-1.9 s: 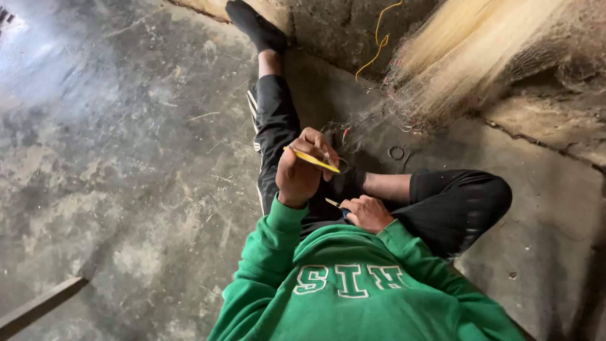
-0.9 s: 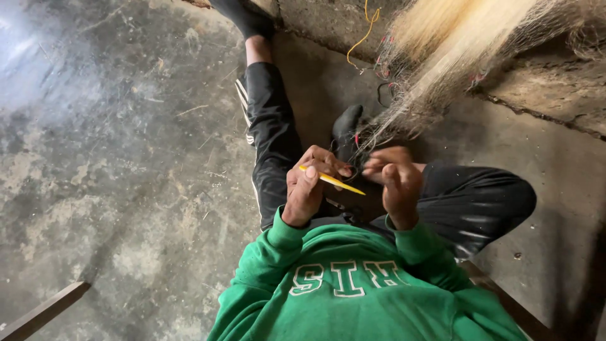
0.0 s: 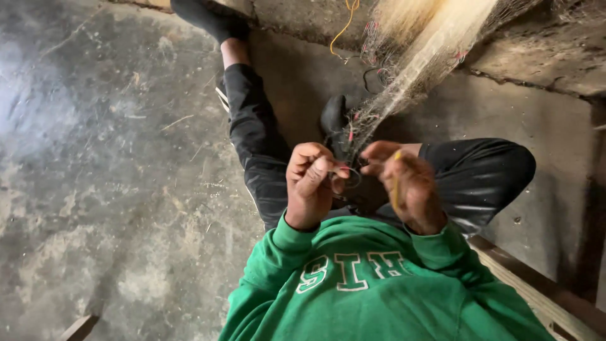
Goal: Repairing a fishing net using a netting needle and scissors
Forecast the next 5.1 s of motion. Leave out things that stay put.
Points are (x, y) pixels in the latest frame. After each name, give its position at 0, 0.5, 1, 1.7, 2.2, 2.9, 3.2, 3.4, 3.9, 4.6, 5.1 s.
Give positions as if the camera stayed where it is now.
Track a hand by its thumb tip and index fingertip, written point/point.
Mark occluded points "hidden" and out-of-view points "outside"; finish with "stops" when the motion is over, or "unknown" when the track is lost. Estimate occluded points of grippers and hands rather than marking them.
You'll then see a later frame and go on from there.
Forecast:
yellow netting needle: (396, 180) (387, 181) (395, 183) (384, 183) (377, 183) (384, 183) (394, 185) (391, 188) (386, 187) (380, 189) (382, 188)
fishing net: (431, 55) (431, 64) (434, 66) (416, 76) (420, 69) (421, 73) (431, 65) (430, 67) (423, 71) (421, 74) (424, 69)
left hand: (322, 159)/(323, 158) (360, 167)/(363, 164) (328, 150)/(337, 158) (314, 171)/(314, 156) (344, 174)/(321, 172) (351, 191)/(333, 180) (346, 181)/(340, 166) (329, 165)/(329, 156) (323, 171)/(319, 173) (312, 170)/(305, 168) (310, 168)/(299, 160)
right hand: (396, 166)/(387, 179) (383, 177)/(376, 179) (402, 176)/(393, 183) (394, 176)/(386, 181) (386, 183)/(378, 183) (370, 189)/(354, 173) (363, 185)/(362, 185) (359, 191)/(362, 194) (357, 191)/(358, 192) (351, 192)/(352, 190) (350, 190)/(350, 188)

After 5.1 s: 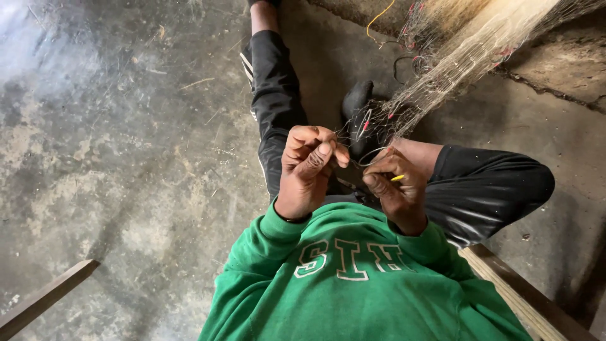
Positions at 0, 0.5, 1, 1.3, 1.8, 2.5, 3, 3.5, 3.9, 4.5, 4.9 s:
yellow netting needle: (397, 178) (395, 178) (393, 177) (393, 177) (392, 178) (393, 176) (396, 175) (389, 178) (398, 163) (381, 167) (371, 170)
fishing net: (469, 57) (466, 57) (465, 57) (464, 58) (463, 57) (463, 56) (466, 56) (466, 54) (458, 54) (461, 47) (467, 50)
left hand: (327, 146)/(317, 137) (324, 145)/(316, 135) (324, 145)/(314, 137) (327, 148)/(322, 138) (322, 144)/(318, 129) (313, 152)/(314, 136) (307, 160)/(315, 133) (299, 165)/(308, 134) (287, 153)/(299, 122) (281, 154)/(296, 122) (277, 157)/(295, 124)
right hand: (364, 175)/(364, 174) (364, 176)/(364, 176) (363, 175)/(363, 176) (362, 174)/(363, 176) (360, 177)/(360, 179) (360, 177)/(360, 175) (367, 175)/(364, 172) (356, 180)/(355, 179) (410, 135)/(394, 150) (371, 145)/(372, 146) (355, 156)/(359, 157)

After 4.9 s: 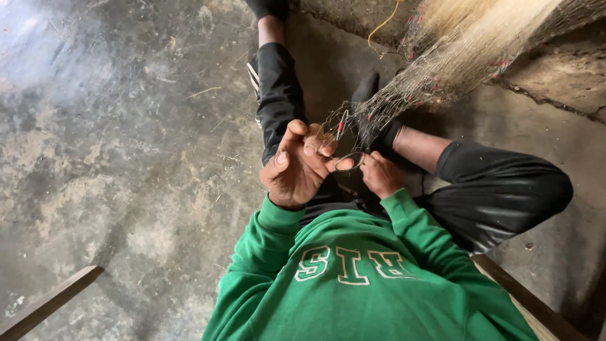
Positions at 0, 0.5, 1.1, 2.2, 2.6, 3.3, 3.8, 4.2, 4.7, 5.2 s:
yellow netting needle: (373, 176) (360, 179) stops
blue-handled scissors: hidden hidden hidden (408, 175) (396, 178) (390, 158) (374, 154) (372, 152) (374, 157) (390, 162)
fishing net: (464, 59) (461, 57) (456, 56) (431, 67) (432, 66) (425, 66) (432, 67) (427, 66) stops
left hand: (283, 159)/(301, 128) (277, 161)/(297, 130) (269, 157)/(294, 129) (257, 160)/(284, 130) (258, 154)/(280, 130) (263, 173)/(280, 142) (260, 158)/(287, 138) (258, 161)/(287, 146) (259, 159)/(288, 148) (259, 171)/(282, 148)
right hand: (359, 163)/(362, 163) (359, 193)/(361, 193) (362, 193)/(365, 195) (404, 206)/(387, 189) (392, 176)/(388, 165) (399, 157)/(393, 142) (392, 148)/(380, 140) (389, 144)/(376, 140) (390, 145)/(378, 145) (410, 164)/(405, 149)

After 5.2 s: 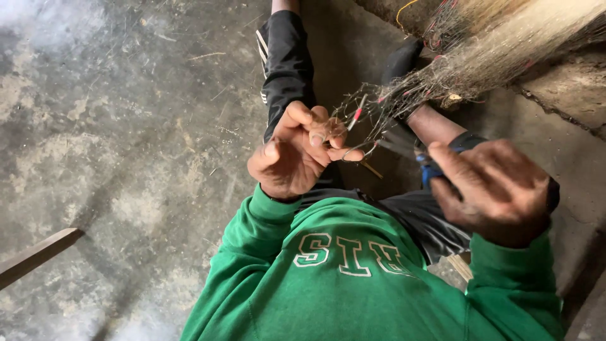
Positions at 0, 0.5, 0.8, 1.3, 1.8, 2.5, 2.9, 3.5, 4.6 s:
blue-handled scissors: (419, 155) (406, 159) (423, 168) (416, 209) (434, 158) (474, 154) (426, 197) (401, 183) hidden
fishing net: (492, 53) (491, 54) (492, 49) (490, 48) (501, 50) (508, 54) (493, 49) (490, 56) (491, 58)
left hand: (280, 150)/(308, 127) (284, 157)/(311, 139) (284, 146)/(310, 123) (309, 138)/(313, 116) (342, 131)/(344, 122) (353, 121)/(358, 134) (342, 120)/(355, 122) (340, 121)/(352, 126) (332, 108)/(344, 113)
right hand: (439, 160)/(439, 144) (435, 165)/(423, 153) (433, 169)/(438, 153) (421, 234)/(408, 202) (434, 198)/(424, 158) (493, 208)/(443, 159) (454, 239)/(408, 213) (424, 213)/(389, 194) (337, 168)/(342, 154)

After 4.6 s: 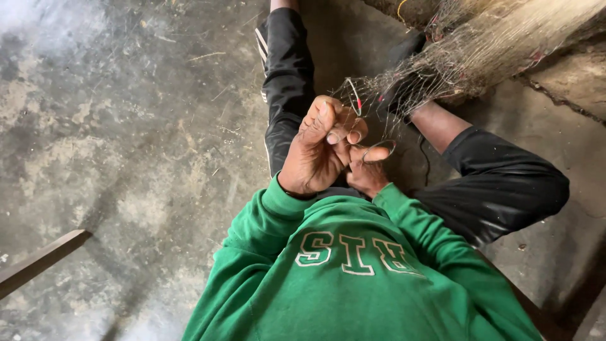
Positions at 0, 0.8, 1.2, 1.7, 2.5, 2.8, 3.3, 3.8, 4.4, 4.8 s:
yellow netting needle: hidden hidden (370, 148) (437, 190) (368, 209) (372, 208) (370, 206) (421, 193) (424, 149) (426, 165)
fishing net: (488, 52) (494, 49) (490, 50) (490, 50) (488, 53) (489, 55) (490, 54) (500, 51) (514, 54) (509, 53)
left hand: (326, 107)/(340, 112) (329, 110)/(343, 114) (335, 111)/(345, 116) (341, 120)/(349, 127) (341, 117)/(352, 121) (338, 112)/(351, 119) (338, 115)/(348, 127) (369, 142)/(358, 119) (385, 155)/(367, 124) (385, 149)/(365, 121)
right hand: (339, 166)/(343, 151) (376, 171)/(378, 159) (379, 155)/(371, 158) (392, 167)/(400, 155) (376, 155)/(365, 168) (376, 153)/(365, 166) (368, 156)/(365, 165) (413, 203)/(382, 186) (392, 154)/(394, 155) (390, 161)/(394, 162)

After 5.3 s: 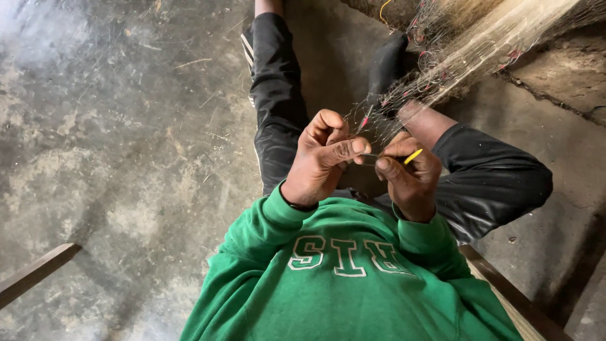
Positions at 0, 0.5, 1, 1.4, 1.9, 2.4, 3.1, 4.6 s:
yellow netting needle: (412, 157) (408, 153) (409, 148) (386, 191) (281, 130) (392, 144) (388, 141) hidden
fishing net: (483, 47) (480, 49) (479, 50) (477, 50) (497, 40) (468, 45) (474, 49) (482, 44)
left hand: (363, 145)/(340, 126) (359, 141)/(339, 122) (356, 143)/(342, 121) (354, 149)/(338, 129) (329, 138)/(343, 148) (354, 158)/(334, 146) (360, 152)/(336, 144) (355, 157)/(343, 135)
right hand: (381, 159)/(384, 158) (378, 158)/(379, 159) (380, 153)/(383, 152) (388, 189)/(382, 186) (288, 167)/(339, 131) (401, 133)/(410, 147) (390, 143)/(391, 141) unknown

